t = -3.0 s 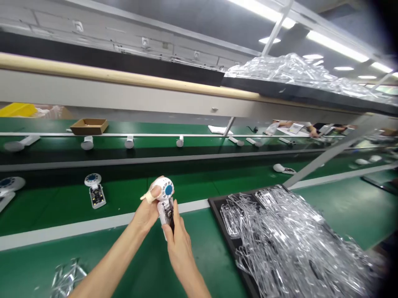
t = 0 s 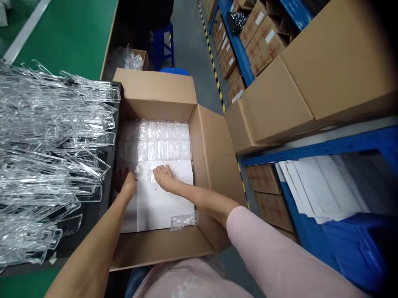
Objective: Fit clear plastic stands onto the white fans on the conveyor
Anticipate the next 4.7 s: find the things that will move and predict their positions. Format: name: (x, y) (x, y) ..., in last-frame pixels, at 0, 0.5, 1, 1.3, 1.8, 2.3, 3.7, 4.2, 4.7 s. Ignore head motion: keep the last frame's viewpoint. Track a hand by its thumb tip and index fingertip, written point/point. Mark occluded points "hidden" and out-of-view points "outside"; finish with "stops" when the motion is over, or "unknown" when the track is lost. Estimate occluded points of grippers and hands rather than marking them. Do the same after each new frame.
bunch of bagged clear plastic stands: (159, 152) (159, 152) (159, 152) (159, 152) (167, 147) (168, 146) (167, 142) (160, 146) (161, 145)
bagged clear plastic stand: (184, 220) (179, 221) (180, 191) (182, 167) (184, 155) (183, 150) hidden hidden hidden
left hand: (134, 176)/(133, 171) (144, 177)/(143, 178) (152, 167)/(154, 163) (149, 160)/(156, 160) (159, 150)/(161, 153) (162, 146)/(161, 146) (150, 142)/(151, 141) (138, 136)/(136, 136) (153, 141)/(141, 142)
right hand: (162, 176)/(156, 173) (185, 230)/(177, 219) (176, 188)/(174, 185) (176, 156)/(175, 158) (180, 143)/(181, 144) (178, 141)/(177, 143) (181, 144)/(174, 144) (181, 159)/(182, 142) (178, 148)/(181, 141)

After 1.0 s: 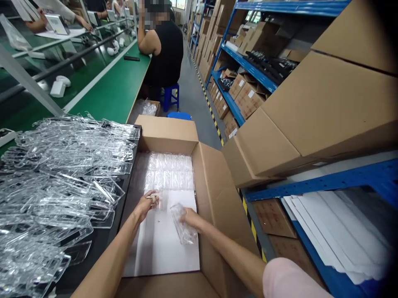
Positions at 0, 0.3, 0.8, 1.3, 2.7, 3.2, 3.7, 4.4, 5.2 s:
bunch of bagged clear plastic stands: (168, 180) (168, 180) (173, 178) (173, 177) (173, 173) (166, 176) (167, 175) (176, 177) (178, 179)
bagged clear plastic stand: (183, 223) (185, 197) (187, 186) (186, 181) hidden hidden hidden hidden hidden
left hand: (157, 197)/(159, 192) (155, 189)/(161, 190) (164, 180)/(166, 183) (167, 176)/(166, 176) (157, 172)/(158, 171) (146, 166)/(145, 166) (160, 171)/(148, 172) (170, 171)/(158, 169) unknown
right hand: (179, 220)/(177, 217) (180, 186)/(179, 189) (183, 175)/(184, 175) (181, 172)/(181, 174) (184, 175)/(178, 175) (184, 190)/(185, 173) (181, 179)/(185, 172) (185, 182)/(191, 174) (184, 172)/(189, 173)

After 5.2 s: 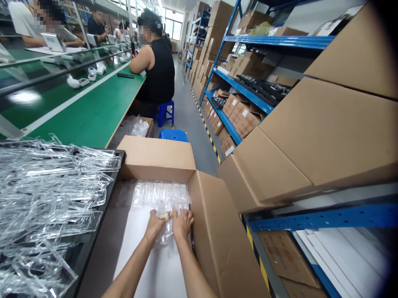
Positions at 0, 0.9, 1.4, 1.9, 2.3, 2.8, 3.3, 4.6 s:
bunch of bagged clear plastic stands: (167, 225) (175, 234) outside hidden hidden hidden hidden hidden
right hand: (177, 210)/(182, 210) (171, 215)/(173, 218) unknown

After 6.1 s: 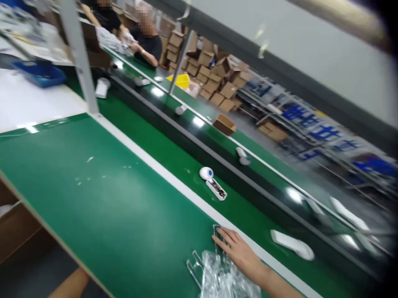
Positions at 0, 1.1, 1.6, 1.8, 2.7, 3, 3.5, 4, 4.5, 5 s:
white handheld fan with blue center: (213, 183) (184, 169) (180, 197) (192, 231) (228, 198) (237, 181) (252, 188) stops
white handheld fan with blue center: (292, 245) (292, 245) (292, 245) (292, 245) (292, 245) (292, 245) (204, 190) (225, 211) (240, 226) (278, 288)
clear plastic stand: (218, 237) (218, 237) (218, 237) (218, 239) (222, 252) (222, 254) (233, 250) (304, 268) outside outside
right hand: (235, 248)/(213, 236) (199, 176)/(202, 166) (213, 222)/(216, 200) (268, 256)/(256, 235) (247, 252)/(238, 246) (233, 272)/(227, 250) (241, 260)/(238, 243) (283, 257)/(290, 238) (299, 291)/(306, 264) (332, 274)/(303, 276)

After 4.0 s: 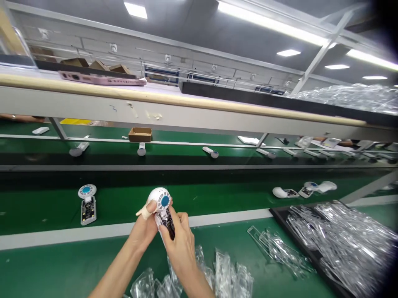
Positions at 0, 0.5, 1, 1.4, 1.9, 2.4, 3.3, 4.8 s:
white handheld fan with blue center: (162, 210) (149, 267) (172, 273) (136, 197) (103, 212) stops
clear plastic stand: (166, 223) (166, 251) (180, 243) (143, 204) (109, 217) stops
bunch of empty clear plastic bags: hidden hidden hidden outside outside outside (118, 283) outside
clear plastic stand: hidden hidden hidden (177, 261) (179, 251) (180, 259) (174, 244) (174, 244)
left hand: (156, 199)/(162, 194) (166, 225)/(168, 216) (181, 244)/(171, 227) (141, 193)/(138, 195) (136, 285)/(137, 285) (139, 292)/(140, 289) (115, 278)/(115, 282) (110, 270)/(106, 249)
right hand: (165, 225)/(168, 204) (164, 247)/(165, 220) (190, 208)/(179, 226) (171, 235)/(175, 227) (183, 232)/(178, 235) (193, 243)/(188, 246) (203, 250)/(200, 253) outside/(161, 284)

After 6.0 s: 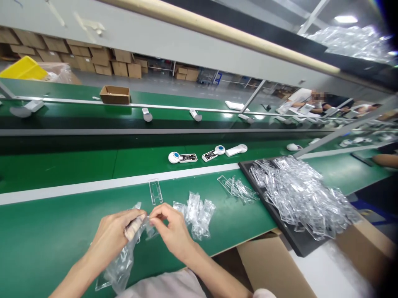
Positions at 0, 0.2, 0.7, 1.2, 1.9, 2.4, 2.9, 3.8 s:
bunch of bagged clear plastic stands: (196, 215) (196, 215) (196, 215) (196, 215) (196, 215) (196, 215) (201, 220) (198, 224)
bunch of empty clear plastic bags: (123, 252) (121, 244) (106, 242) (146, 240) (144, 248) (152, 244) (154, 242) (150, 246)
clear plastic stand: (179, 212) (179, 212) (179, 212) (179, 212) (177, 198) (182, 192) stops
left hand: (138, 221)/(145, 218) (134, 211)/(136, 210) (122, 206)/(118, 206) (156, 211)/(155, 215) (154, 224)/(153, 210) (156, 220)/(155, 226) (160, 221)/(155, 228) (158, 224)/(153, 229)
right hand: (157, 214)/(154, 216) (190, 200)/(191, 191) (207, 187)/(203, 191) (175, 206)/(171, 199) (189, 209)/(184, 213) (206, 205)/(208, 197) (212, 210)/(209, 206) (204, 206)/(199, 208)

